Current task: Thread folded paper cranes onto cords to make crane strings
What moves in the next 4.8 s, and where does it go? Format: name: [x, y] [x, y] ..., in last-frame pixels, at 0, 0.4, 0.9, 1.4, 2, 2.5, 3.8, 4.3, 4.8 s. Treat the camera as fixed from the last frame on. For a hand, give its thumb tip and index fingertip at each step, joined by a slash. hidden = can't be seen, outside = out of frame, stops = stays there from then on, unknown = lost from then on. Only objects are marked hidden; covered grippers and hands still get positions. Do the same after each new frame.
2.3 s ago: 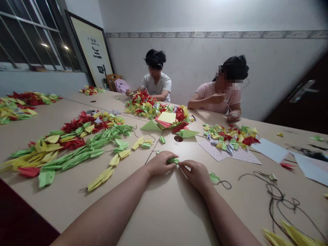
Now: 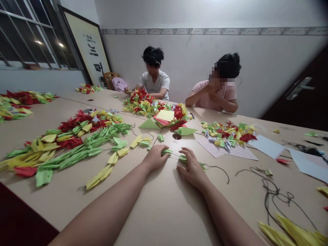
left hand: [168, 154]/[169, 149] [169, 155]/[170, 152] [166, 155]/[170, 150] [166, 155]/[169, 153] [167, 153]/[168, 152] [166, 155]/[171, 154] [175, 160]/[176, 155] stops
right hand: [180, 165]/[178, 153] [184, 163]/[182, 159] [183, 163]/[180, 158] [182, 164]/[179, 161] [183, 164]/[180, 161] [184, 162]/[181, 159] [180, 162]/[179, 154] [187, 163]/[179, 156] [195, 152]/[191, 149]

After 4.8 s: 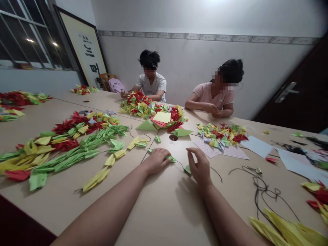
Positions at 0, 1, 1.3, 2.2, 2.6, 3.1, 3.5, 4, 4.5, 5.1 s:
left hand: [171, 160]/[171, 158] [170, 159]/[169, 156] [173, 162]/[174, 151] [196, 173]/[194, 172] [188, 168]/[186, 154] [176, 163]/[179, 157] [173, 163]/[176, 160] [172, 162]/[174, 159] [172, 160]/[174, 159] [172, 159]/[173, 158]
right hand: [190, 153]/[187, 150] [188, 169]/[185, 164] [190, 168]/[189, 157] [212, 173]/[212, 178] [219, 170]/[216, 167] [179, 169]/[179, 159] [182, 167]/[182, 164] [184, 166]/[183, 164] [185, 165]/[185, 165] [185, 164]/[186, 165]

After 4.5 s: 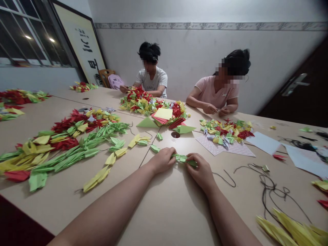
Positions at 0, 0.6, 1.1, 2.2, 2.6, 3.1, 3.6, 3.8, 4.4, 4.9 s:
left hand: [175, 158]/[176, 157] [174, 157]/[176, 156] [174, 158]/[177, 155] [179, 161]/[178, 156] [179, 162]/[178, 157] [183, 164]/[181, 157] [182, 162]/[180, 158] [181, 163]/[180, 158] [177, 163]/[180, 161] [179, 161]/[178, 159]
right hand: [188, 163]/[188, 163] [189, 162]/[189, 163] [184, 163]/[183, 162] [186, 162]/[185, 164] [188, 163]/[187, 165] [186, 164]/[185, 165] [192, 159]/[192, 157] [191, 170]/[191, 162] [190, 166]/[190, 162] [189, 167]/[189, 161]

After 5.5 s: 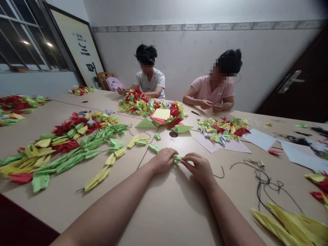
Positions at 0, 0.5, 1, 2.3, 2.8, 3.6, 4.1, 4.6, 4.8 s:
left hand: [175, 157]/[179, 156] [172, 158]/[178, 157] [171, 158]/[179, 157] [176, 163]/[178, 159] [181, 168]/[180, 158] [180, 162]/[179, 158] [180, 163]/[179, 158] [180, 162]/[178, 158] [179, 161]/[177, 157]
right hand: [182, 161]/[181, 161] [184, 163]/[178, 157] [184, 161]/[181, 161] [185, 162]/[187, 167] [186, 162]/[188, 167] [184, 162]/[188, 169] [187, 156]/[189, 162] [187, 158]/[190, 164] [187, 162]/[190, 167]

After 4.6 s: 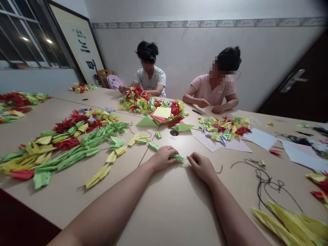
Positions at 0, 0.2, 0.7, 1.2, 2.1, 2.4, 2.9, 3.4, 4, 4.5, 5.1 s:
green paper crane string on black cord: [174, 156] [175, 156] [173, 156] [170, 155] [179, 165] [185, 178] [188, 179] [185, 178] [184, 177] [186, 177] [187, 178]
left hand: [180, 161]/[179, 157] [180, 159]/[178, 156] [185, 164]/[186, 158] [181, 159]/[182, 160] [163, 167]/[164, 157] [166, 185]/[167, 169] [182, 189]/[184, 174] [181, 185]/[183, 174] [182, 185]/[187, 171] stops
right hand: [188, 157]/[190, 163] [188, 160]/[191, 166] [186, 159]/[190, 165] [186, 159]/[193, 167] [204, 173]/[213, 183] [219, 188]/[223, 196] [197, 185]/[193, 163] [191, 187]/[186, 168] [192, 182]/[185, 171] [192, 185]/[186, 166] [196, 183]/[190, 173]

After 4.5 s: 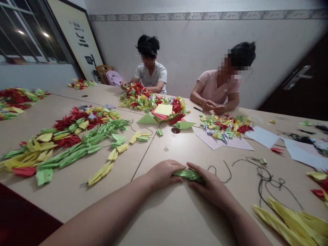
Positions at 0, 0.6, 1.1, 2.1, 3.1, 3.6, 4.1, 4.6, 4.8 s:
green paper crane string on black cord: [188, 175] [189, 176] [184, 174] [182, 174] [186, 173] [185, 176] [181, 174] stops
left hand: [183, 181]/[189, 169] [182, 181]/[189, 170] [169, 181]/[173, 157] [174, 183]/[177, 161] [179, 183]/[183, 165] [192, 183]/[192, 170] [191, 181]/[189, 171] stops
right hand: [193, 182]/[188, 164] [198, 181]/[192, 171] [198, 181]/[194, 163] [193, 180]/[189, 170] [199, 181]/[195, 165] [201, 182]/[196, 165] [206, 177]/[201, 178] [208, 178]/[202, 178] [209, 177]/[204, 178]

